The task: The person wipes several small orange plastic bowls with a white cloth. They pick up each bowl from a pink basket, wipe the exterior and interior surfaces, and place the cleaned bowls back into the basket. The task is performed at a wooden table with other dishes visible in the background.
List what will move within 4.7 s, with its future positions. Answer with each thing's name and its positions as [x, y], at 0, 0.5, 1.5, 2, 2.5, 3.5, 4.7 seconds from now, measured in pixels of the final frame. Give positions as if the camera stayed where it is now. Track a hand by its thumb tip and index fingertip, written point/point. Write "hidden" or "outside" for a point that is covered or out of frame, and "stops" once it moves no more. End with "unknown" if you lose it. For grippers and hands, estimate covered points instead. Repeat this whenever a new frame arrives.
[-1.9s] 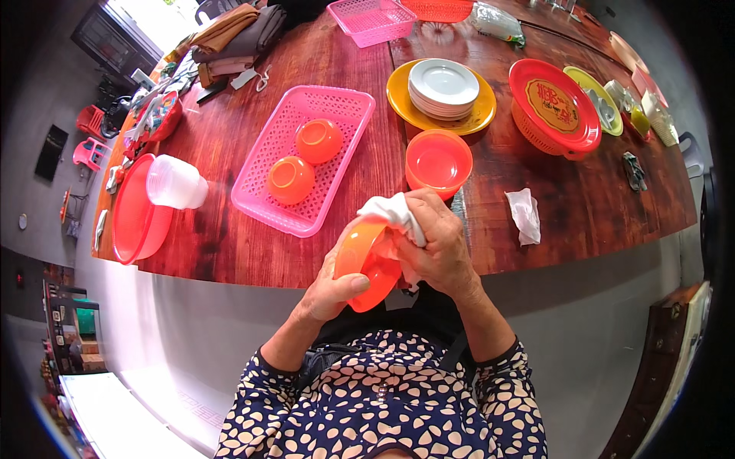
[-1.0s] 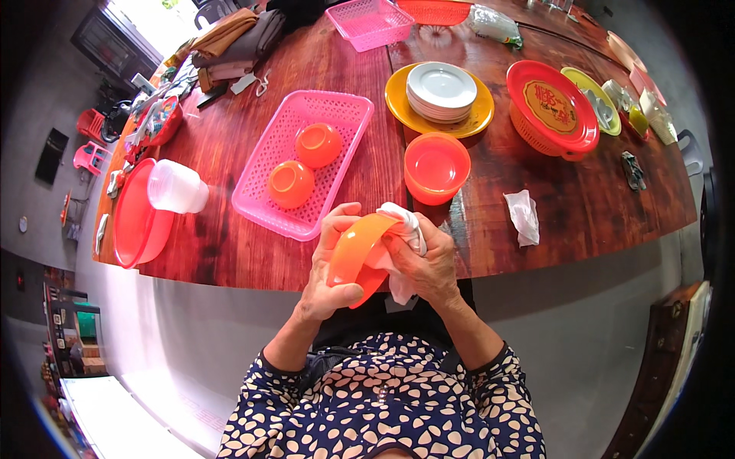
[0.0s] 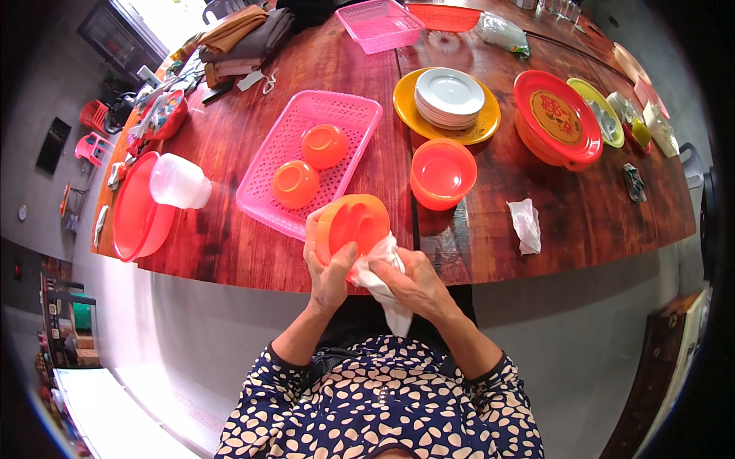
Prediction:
white cloth: [382, 275] [368, 266] [401, 276] [425, 277] [448, 276] [411, 226] [411, 184]
small orange plastic bowl: [353, 229] [364, 233] [306, 191] stops
small orange plastic bowl: [443, 170] [443, 170] [443, 170] [443, 170] [442, 171] [393, 220] [396, 247]
left hand: [353, 245]/[339, 209] [370, 243]/[351, 200] [320, 218]/[319, 172] [340, 184]/[321, 142] [411, 162]/[399, 167] [404, 231]/[406, 211] [410, 278]/[408, 253]
right hand: [373, 271]/[372, 265] [369, 267]/[369, 252] [402, 274]/[397, 259] [426, 275]/[421, 259] [447, 273]/[444, 258] [415, 229]/[418, 201] [413, 194]/[415, 170]

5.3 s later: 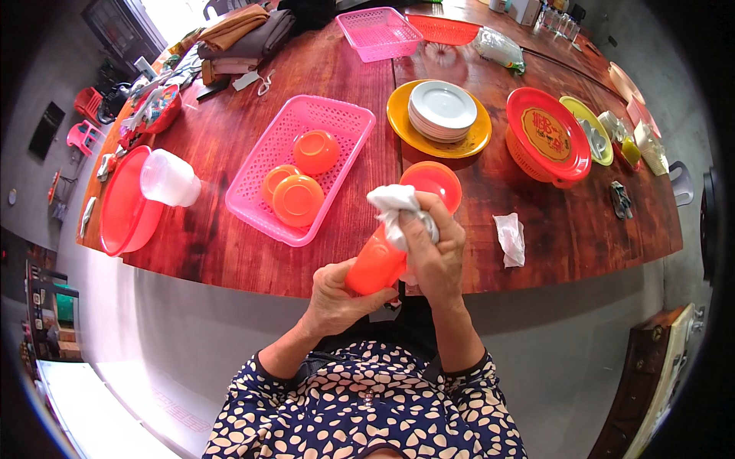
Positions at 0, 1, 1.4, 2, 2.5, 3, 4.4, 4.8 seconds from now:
white cloth: [399, 209] [364, 250] [392, 231] [386, 274] [422, 221] [403, 219] [381, 217] [391, 242]
small orange plastic bowl: [377, 262] [362, 232] [363, 246] [374, 232] [380, 250] [383, 276] [351, 268] [340, 245]
left hand: [391, 291]/[391, 260] [328, 233]/[352, 217] [337, 237]/[357, 219] [353, 245]/[370, 224] [375, 268]/[382, 242] [389, 305]/[393, 273] [371, 302]/[367, 272] [327, 262]/[343, 222]
right hand: [398, 220]/[398, 200] [370, 277]/[363, 252] [390, 253]/[392, 230] [385, 285]/[390, 267] [413, 239]/[419, 218] [400, 239]/[400, 222] [377, 233]/[379, 213] [382, 255]/[387, 231]

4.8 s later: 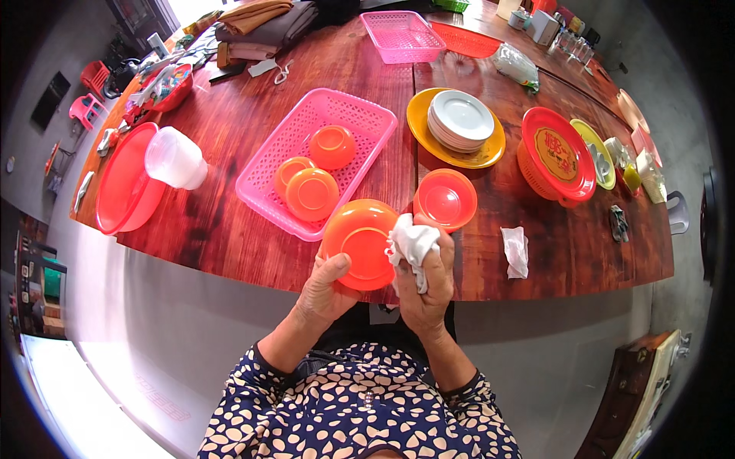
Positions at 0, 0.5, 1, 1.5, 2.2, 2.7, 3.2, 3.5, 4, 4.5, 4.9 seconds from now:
white cloth: [412, 244] [399, 225] [402, 236] [383, 255] [426, 266] [381, 282] [389, 271] [395, 248] [404, 244] [373, 265] [375, 246]
small orange plastic bowl: [362, 243] [367, 253] [374, 242] [386, 233] [380, 243] [373, 243] [372, 265] [379, 261] [374, 266] [373, 260] [368, 261]
left hand: [347, 260]/[362, 221] [352, 259]/[372, 223] [339, 224]/[375, 216] [348, 237]/[377, 223] [328, 218]/[377, 211] [353, 243]/[371, 218] [352, 250]/[377, 227] [360, 251]/[379, 220] [352, 252]/[382, 227] [349, 245]/[380, 239] [333, 239]/[373, 226]
right hand: [402, 256]/[409, 233] [397, 251]/[397, 229] [399, 255]/[400, 231] [381, 276]/[382, 253] [433, 241]/[421, 225] [373, 291]/[373, 271] [396, 285]/[397, 271] [397, 260]/[397, 238] [391, 274]/[400, 242] [380, 291]/[372, 265] [379, 271]/[380, 243]

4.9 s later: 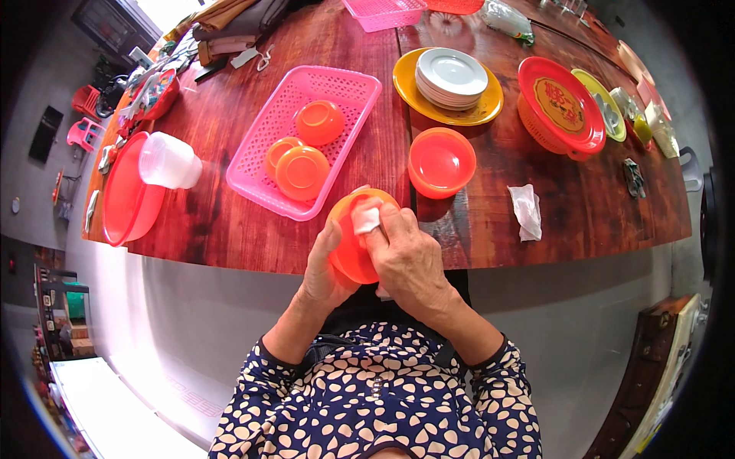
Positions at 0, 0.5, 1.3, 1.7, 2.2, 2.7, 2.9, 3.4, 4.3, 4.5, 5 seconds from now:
white cloth: [367, 218] [388, 199] [382, 218] [403, 215] [399, 215] [376, 204] [404, 212] [371, 270] [385, 273] [403, 267] [404, 257]
small orange plastic bowl: [361, 235] [368, 238] [369, 254] [378, 248] [380, 257] [372, 244] [368, 224] [347, 198] [360, 188] [390, 196] [327, 154]
left hand: [319, 216]/[365, 198] [347, 220]/[384, 195] [399, 279]/[391, 204] [397, 292]/[376, 200] [393, 310]/[395, 214] [371, 241]/[371, 206] [351, 220]/[353, 196] [326, 199]/[334, 189] [348, 198]/[348, 180] [375, 209]/[359, 178] [332, 195]/[305, 140]
right hand: [376, 244]/[372, 215] [378, 221]/[386, 201] [389, 248]/[381, 219] [396, 242]/[396, 213] [396, 239]/[393, 208] [386, 223]/[379, 196] [396, 205]/[403, 175] [370, 241]/[366, 222] [381, 251]/[386, 225] [402, 218]/[399, 205] [398, 230]/[395, 225]

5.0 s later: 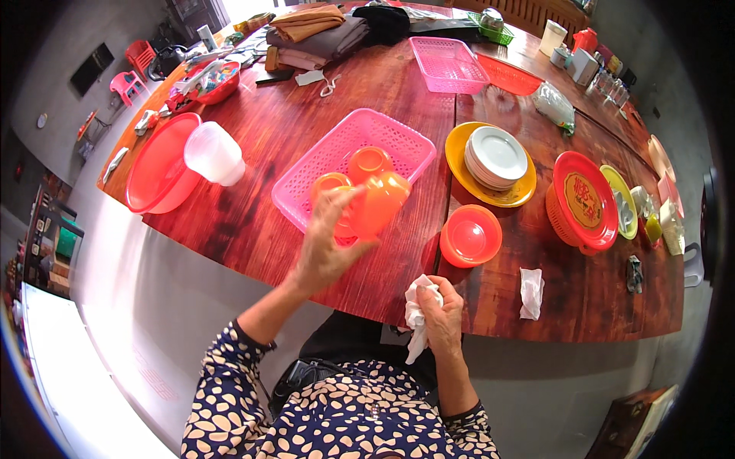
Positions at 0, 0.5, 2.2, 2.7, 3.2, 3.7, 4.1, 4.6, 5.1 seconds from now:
white cloth: [418, 310] [409, 317] [429, 319] [456, 290] [464, 292] [434, 275] [453, 319] [503, 345] [501, 328]
small orange plastic bowl: [379, 204] [378, 167] stops
small orange plastic bowl: [471, 234] [471, 234] [464, 225] [448, 233] [440, 229] [411, 254] [420, 302] [470, 321] [484, 300]
stack of orange plastic bowls: hidden hidden hidden hidden hidden [437, 224] [437, 224] [448, 235] [427, 269]
left hand: [373, 242]/[366, 188] [372, 181]/[391, 166] [439, 206]/[430, 202] [418, 210]/[416, 208] [405, 223]/[405, 218] [389, 260]/[393, 256] [402, 298]/[406, 295] [426, 247]/[428, 230] [395, 278]/[403, 258]
right hand: [420, 286]/[417, 280] [407, 298]/[409, 290] [430, 301]/[431, 292] [455, 268]/[468, 247] [458, 281]/[477, 258] [425, 280]/[448, 249] [441, 317]/[445, 299] [493, 343]/[499, 329] [493, 319]/[503, 312]

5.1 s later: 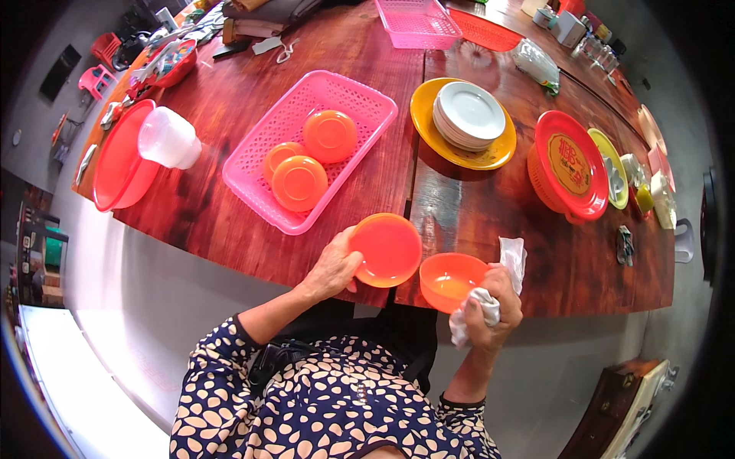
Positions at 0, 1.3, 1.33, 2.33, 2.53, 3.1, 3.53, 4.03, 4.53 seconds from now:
white cloth: [475, 312] [422, 308] [417, 307] [450, 260] [369, 286] [434, 278] [407, 242] [417, 243] [397, 267]
small orange plastic bowl: [300, 182] [304, 198] [304, 203] [298, 229] stops
small orange plastic bowl: [330, 135] [333, 146] [333, 151] [330, 174] stops
small orange plastic bowl: [454, 282] [398, 266] [394, 266] [370, 247] [378, 237] [385, 285] [373, 268] [382, 279] [366, 288]
stack of orange plastic bowls: [385, 249] [435, 243] [435, 243] [435, 243] [435, 243] hidden hidden hidden hidden
pink perforated plastic basket: [310, 150] [314, 163] [314, 167] [310, 193] stops
left hand: [359, 254]/[368, 231] [313, 245]/[317, 229] [313, 251]/[317, 235] [355, 255]/[374, 225] [361, 239]/[391, 230] [370, 264]/[374, 237] [397, 291]/[394, 263] [397, 314]/[395, 278] [390, 318]/[383, 277]
right hand: [467, 302]/[478, 295] [412, 295]/[428, 286] [407, 294]/[423, 285] [469, 250]/[479, 238] [347, 294]/[353, 283] [414, 264]/[415, 245] [408, 231]/[428, 201] [403, 246]/[417, 221] [387, 269]/[397, 246]

